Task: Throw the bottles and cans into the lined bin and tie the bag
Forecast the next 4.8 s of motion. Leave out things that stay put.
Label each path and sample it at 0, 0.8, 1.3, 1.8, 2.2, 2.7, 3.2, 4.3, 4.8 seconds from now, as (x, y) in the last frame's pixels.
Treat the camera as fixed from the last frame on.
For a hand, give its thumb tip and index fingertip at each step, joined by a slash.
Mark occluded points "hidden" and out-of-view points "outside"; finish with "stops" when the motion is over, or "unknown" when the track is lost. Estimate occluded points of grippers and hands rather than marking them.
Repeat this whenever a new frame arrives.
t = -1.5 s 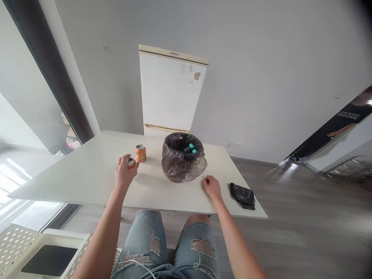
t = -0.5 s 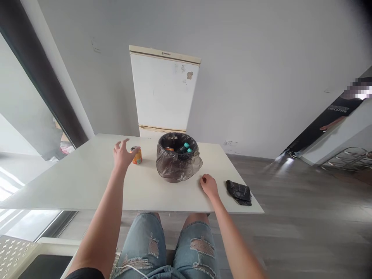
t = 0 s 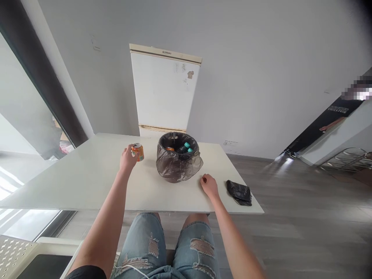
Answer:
orange drink can: (138, 153) (170, 139) (177, 148) (177, 148) (177, 148) (177, 148) hidden hidden hidden
filled black trash bag: (178, 158) (178, 158) (178, 158) (177, 153) (176, 146) (177, 143) (178, 138) (179, 141) (180, 146)
left hand: (138, 153)/(135, 146) (166, 137)/(161, 134) (152, 154)/(155, 163) (155, 148)/(155, 150) (145, 133)/(143, 134) (146, 120)/(143, 122) (137, 115)/(134, 116) (151, 124)/(155, 124) (175, 122)/(176, 126)
right hand: (203, 179)/(203, 182) (203, 179)/(204, 182) (202, 179)/(203, 183) (202, 151)/(194, 158) (207, 139)/(210, 143) (210, 135)/(213, 134) unknown

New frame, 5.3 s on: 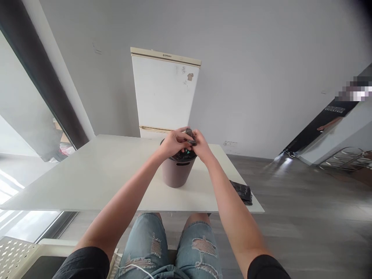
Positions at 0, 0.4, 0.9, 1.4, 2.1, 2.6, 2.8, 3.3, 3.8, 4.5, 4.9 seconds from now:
filled black trash bag: (183, 152) (185, 151) (180, 154) (180, 150) (181, 148) (180, 145) (187, 132) (219, 159) stops
left hand: (191, 143)/(192, 142) (184, 139)/(187, 137) (185, 143)/(179, 149) (186, 140)/(186, 142) (174, 135)/(176, 134) (165, 156)/(154, 145) (164, 171)/(155, 160) (167, 180)/(162, 169) stops
right hand: (185, 140)/(193, 137) (191, 146)/(194, 145) (189, 149)/(184, 144) (191, 144)/(191, 149) (198, 146)/(196, 145) (191, 132)/(186, 135) (217, 116)/(210, 120) (245, 156)/(242, 158) unknown

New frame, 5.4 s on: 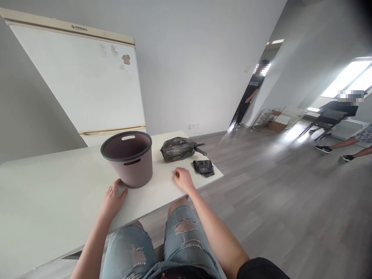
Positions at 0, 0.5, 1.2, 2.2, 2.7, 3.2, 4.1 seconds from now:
empty black trash bag: (203, 167) (203, 167) (202, 167) (153, 195) (150, 207) (151, 216) (159, 207)
left hand: (125, 189)/(123, 181) (125, 190)/(125, 189) (121, 189)/(122, 188) (135, 198)/(138, 199) (131, 195)/(135, 200) (138, 192)/(141, 190) (149, 205)/(142, 198)
right hand: (177, 176)/(175, 176) (177, 176)/(175, 177) (198, 174)/(198, 170) (184, 197)/(187, 188) (163, 210)/(161, 214) (155, 213)/(155, 215) (178, 186)/(178, 187)

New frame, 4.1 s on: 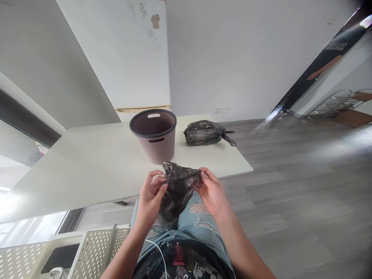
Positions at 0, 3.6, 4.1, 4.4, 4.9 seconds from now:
empty black trash bag: (178, 188) (188, 163) (150, 158) (152, 149) (155, 139)
left hand: (169, 184)/(163, 176) (159, 239)/(163, 225) (141, 210)/(143, 195) (127, 203)/(118, 185) (147, 164)/(136, 146)

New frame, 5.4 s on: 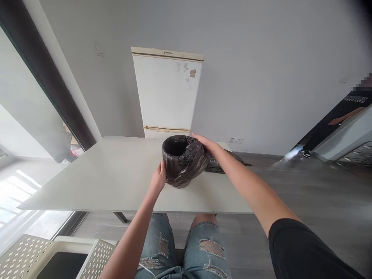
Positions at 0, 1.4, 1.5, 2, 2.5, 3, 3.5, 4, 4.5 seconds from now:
mauve plastic bin: (181, 161) (181, 161) (181, 161) (181, 161) (179, 160) (177, 155) (179, 151) (182, 148) (182, 146)
empty black trash bag: (184, 160) (179, 160) (179, 160) (179, 160) (177, 159) (176, 155) (178, 150) (182, 147) (182, 145)
left hand: (164, 160)/(169, 163) (154, 178)/(157, 171) stops
right hand: (190, 133)/(188, 143) (202, 190)/(199, 187) (202, 190)/(199, 187) (200, 186)/(198, 180) (175, 161)/(181, 161) (173, 156)/(180, 159) (173, 149)/(179, 151) (176, 144)/(180, 147) (177, 142)/(181, 144)

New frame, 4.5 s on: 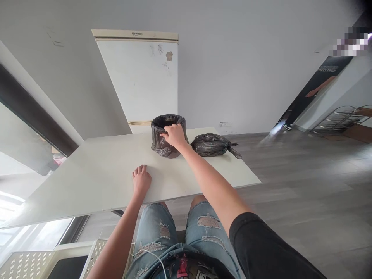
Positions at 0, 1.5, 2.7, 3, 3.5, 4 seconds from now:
filled black trash bag: (210, 145) (210, 145) (210, 145) (193, 159) (162, 144) (159, 143)
mauve plastic bin: (169, 136) (209, 129) (206, 132) stops
empty black trash bag: (169, 136) (209, 126) (206, 131) stops
left hand: (145, 173)/(147, 167) (146, 173)/(147, 167) (146, 173)/(147, 167) (147, 170)/(148, 165) (157, 157)/(156, 153) (154, 152)/(153, 154)
right hand: (161, 134)/(166, 135) (205, 125)/(211, 126) (231, 148)/(232, 145) (211, 171)/(208, 167) (170, 151)/(169, 152) (170, 149)/(172, 152)

